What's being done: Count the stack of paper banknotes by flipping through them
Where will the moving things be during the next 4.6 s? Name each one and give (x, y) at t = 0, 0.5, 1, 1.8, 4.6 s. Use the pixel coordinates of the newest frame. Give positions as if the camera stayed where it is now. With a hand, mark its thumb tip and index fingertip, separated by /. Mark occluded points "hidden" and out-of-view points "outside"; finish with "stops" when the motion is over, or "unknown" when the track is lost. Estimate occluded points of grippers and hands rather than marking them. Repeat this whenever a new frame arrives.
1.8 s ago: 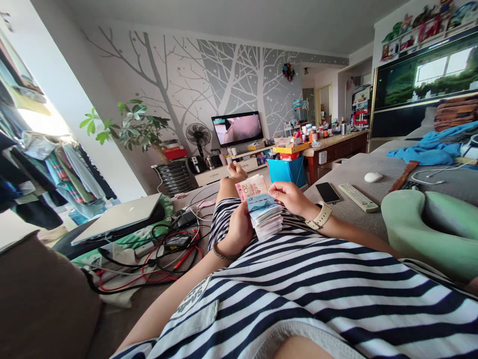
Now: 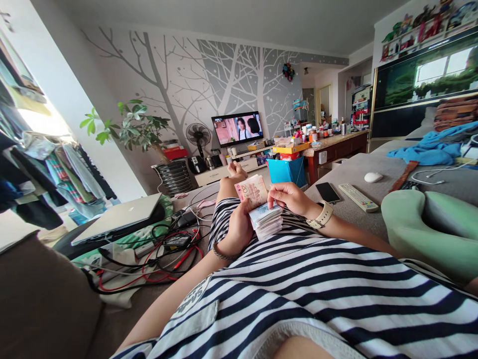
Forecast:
right hand: (269, 193)/(271, 204) (268, 190)/(275, 197) (269, 190)/(276, 199) (270, 188)/(275, 199) (269, 189)/(276, 196)

